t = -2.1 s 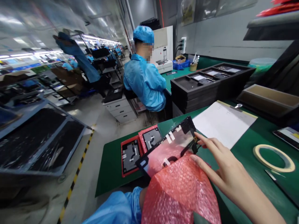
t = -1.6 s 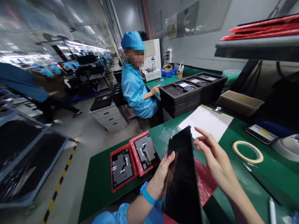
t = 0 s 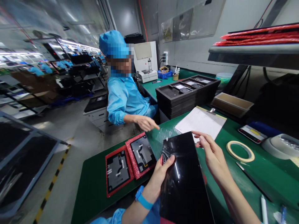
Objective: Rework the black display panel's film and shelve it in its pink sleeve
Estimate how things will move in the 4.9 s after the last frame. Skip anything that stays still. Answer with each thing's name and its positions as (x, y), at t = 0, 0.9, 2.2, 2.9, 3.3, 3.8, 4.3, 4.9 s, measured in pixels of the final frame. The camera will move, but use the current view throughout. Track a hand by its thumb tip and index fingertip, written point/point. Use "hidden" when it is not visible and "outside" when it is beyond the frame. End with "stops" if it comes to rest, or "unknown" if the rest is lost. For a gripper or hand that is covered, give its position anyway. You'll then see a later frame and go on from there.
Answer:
black display panel: (185, 177) (185, 178) (185, 180) (182, 181) (176, 179) (181, 177) (216, 199) (223, 202)
pink bubble-wrap sleeve: (167, 221) (164, 221) hidden (203, 186) (197, 197) (192, 192) (186, 187) (193, 193)
left hand: (176, 154)/(175, 151) (178, 156)/(176, 153) (177, 157)/(174, 153) (176, 157)/(176, 153) (173, 160)/(175, 157) unknown
right hand: (199, 134)/(191, 133) (198, 134)/(190, 134) (196, 137)/(191, 135) (193, 138)/(191, 136) (193, 142)/(190, 140) (201, 153)/(199, 151) outside/(248, 183) outside/(253, 182)

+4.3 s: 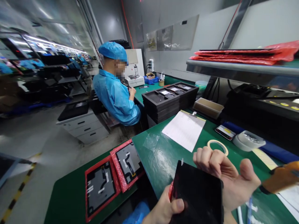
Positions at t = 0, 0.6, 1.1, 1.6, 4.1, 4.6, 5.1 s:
black display panel: (197, 196) (203, 197) (201, 198) (199, 197) hidden hidden hidden
pink bubble-wrap sleeve: (171, 190) (178, 194) (177, 196) (178, 195) hidden hidden hidden
left hand: (184, 204)/(199, 186) (190, 203)/(203, 187) (188, 202)/(202, 189) (189, 199)/(199, 188) unknown
right hand: (251, 153)/(219, 176) (251, 149)/(222, 174) (240, 145)/(217, 172) (233, 144)/(214, 171) unknown

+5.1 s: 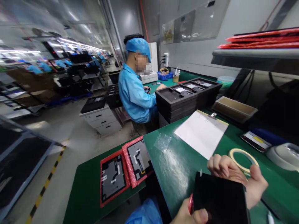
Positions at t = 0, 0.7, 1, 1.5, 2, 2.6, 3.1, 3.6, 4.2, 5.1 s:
black display panel: hidden (221, 219) (221, 222) (219, 223) (221, 221) outside (222, 223) (221, 223) outside (221, 221)
pink bubble-wrap sleeve: hidden (190, 206) (192, 207) (193, 210) (193, 209) (195, 210) outside outside outside outside
right hand: (256, 162)/(229, 177) (271, 168)/(229, 187) (271, 170)/(232, 190) (288, 176)/(242, 198) (297, 178)/(247, 200) (290, 177)/(247, 203) (270, 167)/(243, 192) (270, 167)/(244, 192) (267, 167)/(245, 194) (260, 169)/(244, 195)

